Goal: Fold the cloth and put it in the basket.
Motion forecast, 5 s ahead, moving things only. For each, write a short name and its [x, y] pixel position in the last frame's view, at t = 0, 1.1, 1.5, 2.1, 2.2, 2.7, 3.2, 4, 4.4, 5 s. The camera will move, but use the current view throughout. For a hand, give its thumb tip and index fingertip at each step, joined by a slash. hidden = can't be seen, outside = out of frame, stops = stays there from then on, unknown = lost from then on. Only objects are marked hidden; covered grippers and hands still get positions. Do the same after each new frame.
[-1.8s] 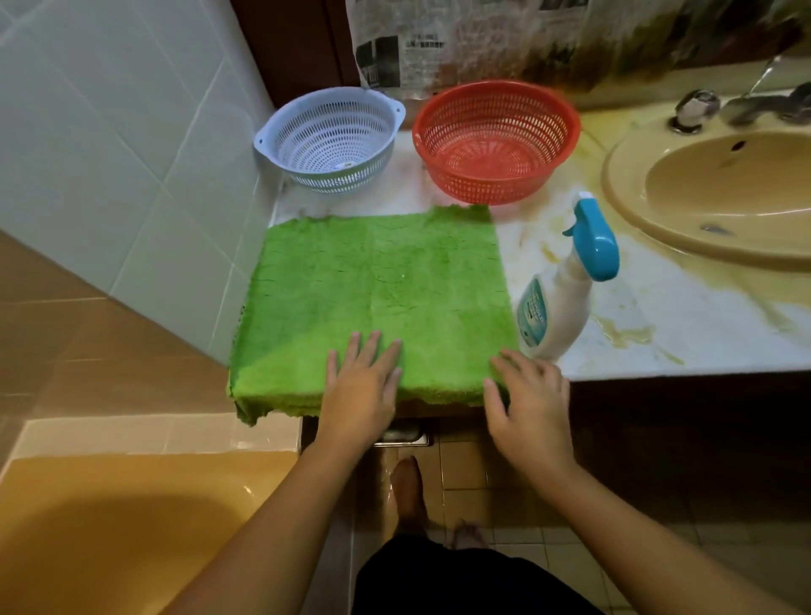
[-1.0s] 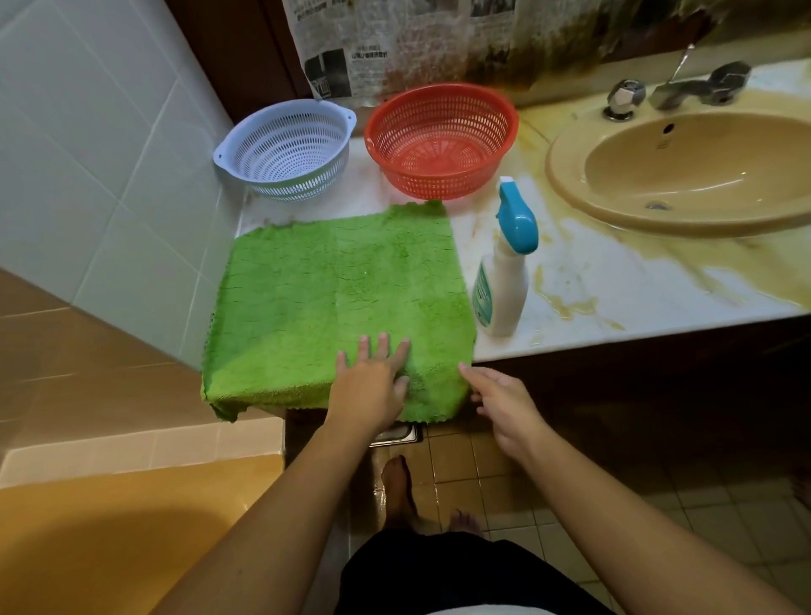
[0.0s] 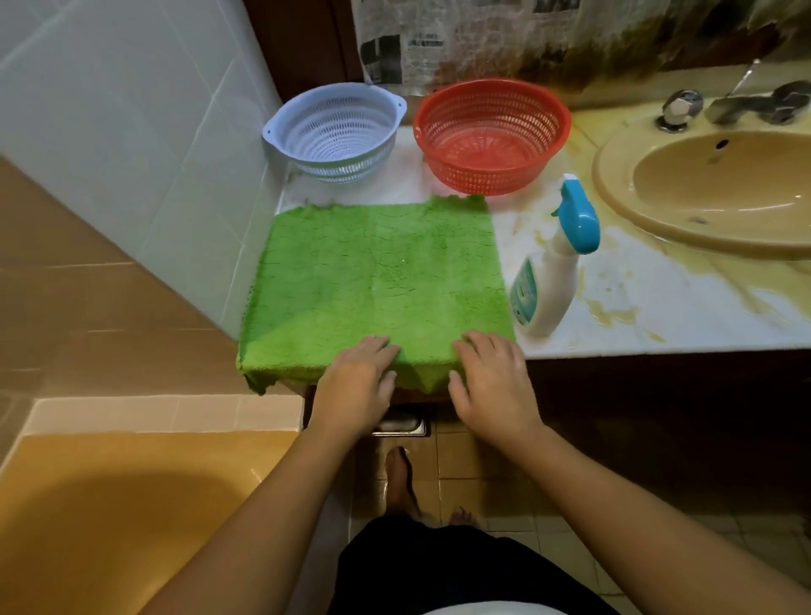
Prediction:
green cloth: [378, 292] [355, 291] [364, 292] [367, 289] [367, 289] [362, 289] [371, 301] [346, 274] [370, 253] [381, 250]
left hand: [392, 374]/[396, 345] [232, 370]/[236, 350] [321, 334]/[314, 300] [328, 323]/[314, 287] [325, 325]/[312, 289] [277, 374]/[270, 353] [265, 377]/[246, 375] [252, 287]/[250, 287] [260, 222]/[260, 229] [280, 214]/[277, 216]
right hand: [456, 374]/[459, 346] [309, 351]/[310, 325] [351, 329]/[370, 291] [369, 318]/[393, 280] [373, 323]/[396, 283] [423, 376]/[426, 359] [474, 385]/[512, 361] [448, 263]/[467, 273] [470, 198]/[479, 205] [478, 200]/[486, 201]

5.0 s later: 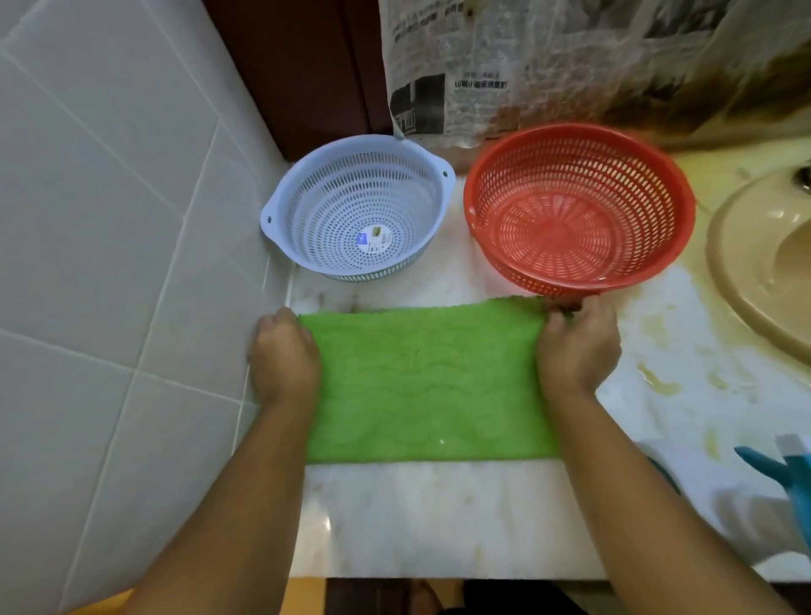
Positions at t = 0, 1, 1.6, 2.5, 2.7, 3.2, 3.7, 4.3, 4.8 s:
green cloth: [428, 383] [423, 387] [421, 392] [426, 486] [427, 484] [427, 484] [405, 475] [408, 488] [360, 511]
left hand: [292, 331]/[288, 331] [367, 368]/[342, 330] [372, 397]/[351, 355] [360, 496]/[337, 437] [364, 483]/[344, 430] [364, 492]/[342, 439] [553, 444]/[558, 399] [543, 432]/[549, 421] [319, 485]/[320, 441]
right hand: [561, 312]/[571, 312] [483, 344]/[532, 305] [447, 387]/[471, 338] [443, 496]/[477, 427] [414, 492]/[439, 421] [427, 500]/[454, 432] [559, 550]/[596, 519] [560, 553]/[568, 511] [370, 510]/[361, 488]

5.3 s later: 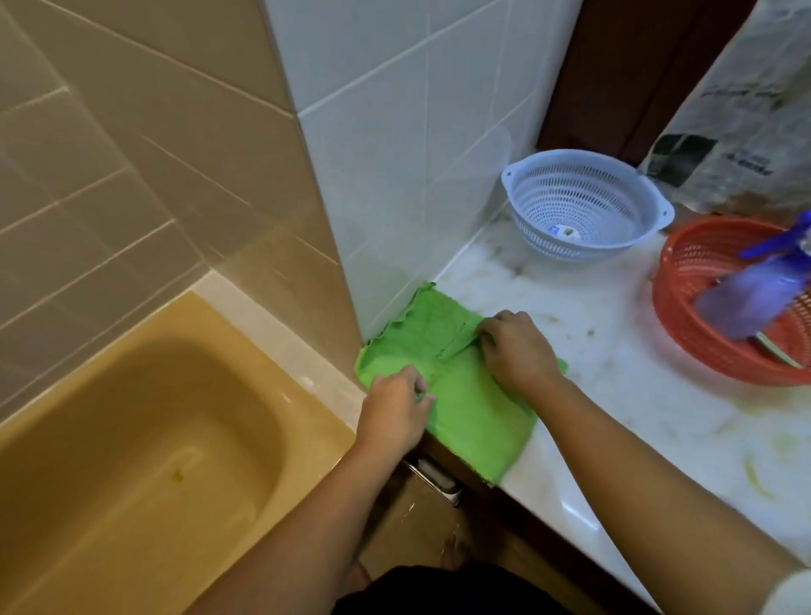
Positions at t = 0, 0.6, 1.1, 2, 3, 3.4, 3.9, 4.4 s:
green cloth: [454, 380] [454, 382] [458, 379] [445, 367] [452, 373] [508, 378] [522, 373] [520, 381]
left hand: [433, 393]/[425, 391] [415, 397]/[407, 396] [412, 400]/[404, 401] [396, 357]/[392, 351] [449, 367]/[465, 343] [508, 371]/[528, 343] [522, 356]/[531, 340] [514, 377]/[525, 344]
right hand: [488, 337]/[481, 331] [459, 330]/[468, 320] [464, 316]/[462, 305] [445, 296]/[441, 288] [477, 382]/[505, 360] [538, 389]/[569, 362] [546, 375]/[577, 352] [536, 391]/[571, 369]

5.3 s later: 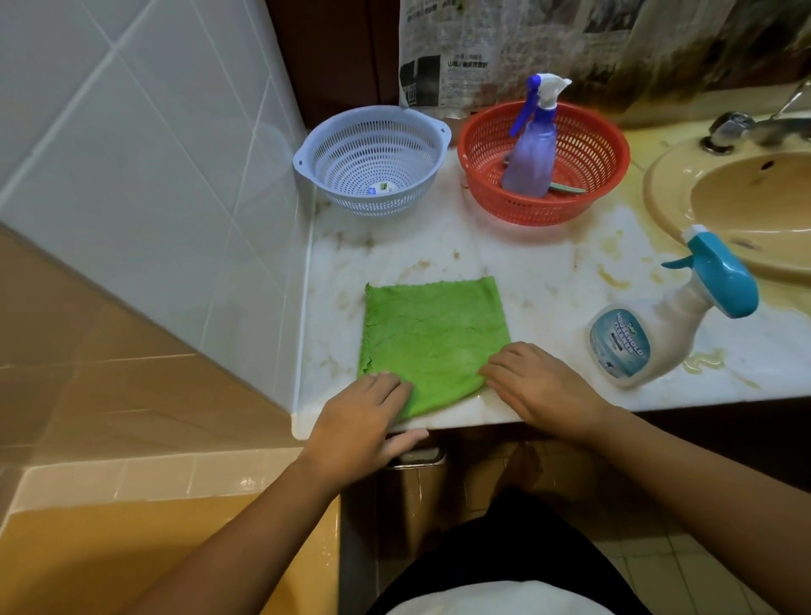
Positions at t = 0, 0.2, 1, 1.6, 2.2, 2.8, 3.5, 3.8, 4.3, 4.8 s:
green cloth: [433, 342] [432, 333] [433, 318] [434, 304] [436, 305] [421, 302] [436, 332] [402, 361] [392, 339] [396, 331]
left hand: [425, 426]/[407, 391] [425, 417]/[406, 389] [396, 318]/[383, 313] [381, 277]/[379, 279] [422, 308]/[415, 281] [462, 349]/[461, 301] [422, 320]/[419, 310] [395, 322]/[390, 317] [366, 275]/[361, 273] [383, 385]/[384, 364]
right hand: [494, 381]/[485, 370] [492, 355]/[480, 348] [472, 306]/[471, 298] [483, 270]/[476, 268] [468, 305]/[476, 282] [476, 312]/[496, 278] [451, 319]/[466, 303] [449, 295]/[459, 301] [406, 294]/[418, 236] [420, 380]/[419, 363]

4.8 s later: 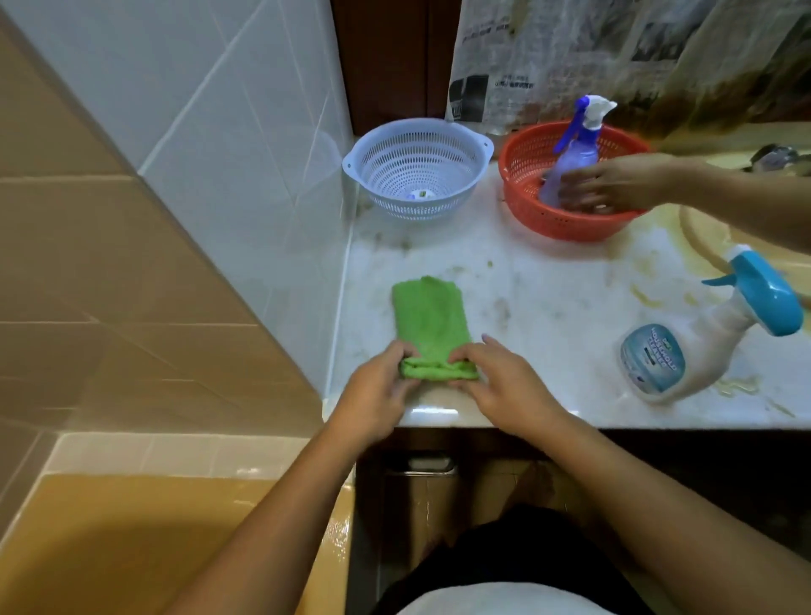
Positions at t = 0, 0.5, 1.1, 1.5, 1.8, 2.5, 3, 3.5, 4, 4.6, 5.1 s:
green cloth: [432, 330] [437, 381] [430, 366] [432, 366] [448, 361] [530, 369] [520, 368] [583, 386] [605, 385] [614, 379] [614, 379]
white spray bottle with teal trigger: [703, 337] [703, 337] [703, 337] [703, 337] [703, 337] [703, 337] [693, 331] [729, 350] [742, 352] [754, 356] [754, 356]
left hand: [416, 380]/[418, 360] [415, 395]/[413, 378] [394, 326]/[387, 338] [423, 339]/[410, 352] [440, 335]/[434, 333] [551, 347]/[515, 319] [583, 373]/[551, 345] [659, 397]/[630, 363] [690, 401]/[656, 365] [670, 420]/[656, 381] [510, 307]/[501, 266]
right hand: [452, 379]/[451, 362] [454, 392]/[457, 377] [454, 325]/[460, 318] [459, 358]/[472, 331] [479, 350]/[487, 331] [605, 395]/[610, 354] [710, 363]/[723, 304] [722, 359]/[747, 340] [757, 389]/[761, 332] [746, 449]/[723, 397] [541, 312]/[526, 274]

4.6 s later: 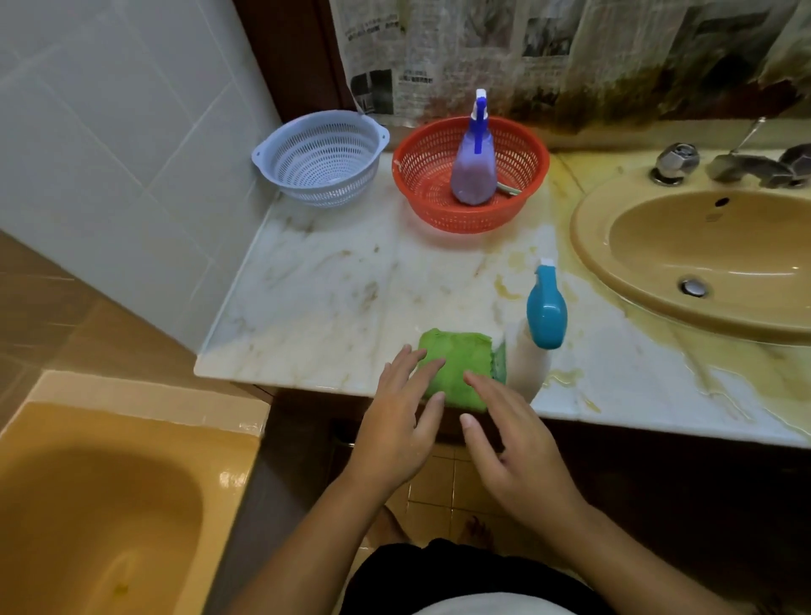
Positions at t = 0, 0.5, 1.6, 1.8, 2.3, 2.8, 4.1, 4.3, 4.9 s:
light blue plastic basket: [321, 157] [321, 157] [317, 160] [312, 172] [287, 250] [264, 302] [254, 312] stops
left hand: [434, 391]/[439, 358] [313, 282]/[313, 246] [294, 205]/[290, 204] [289, 220]/[287, 218] [256, 309]/[257, 313] [220, 370]/[221, 373] [281, 393]/[290, 347] [357, 383]/[367, 339] [445, 360]/[406, 337]
right hand: [467, 418]/[466, 373] [337, 288]/[334, 254] [314, 191]/[337, 203] [307, 202]/[334, 215] [288, 298]/[320, 300] [260, 362]/[295, 360] [323, 396]/[332, 357] [398, 397]/[409, 362] [449, 403]/[461, 363]

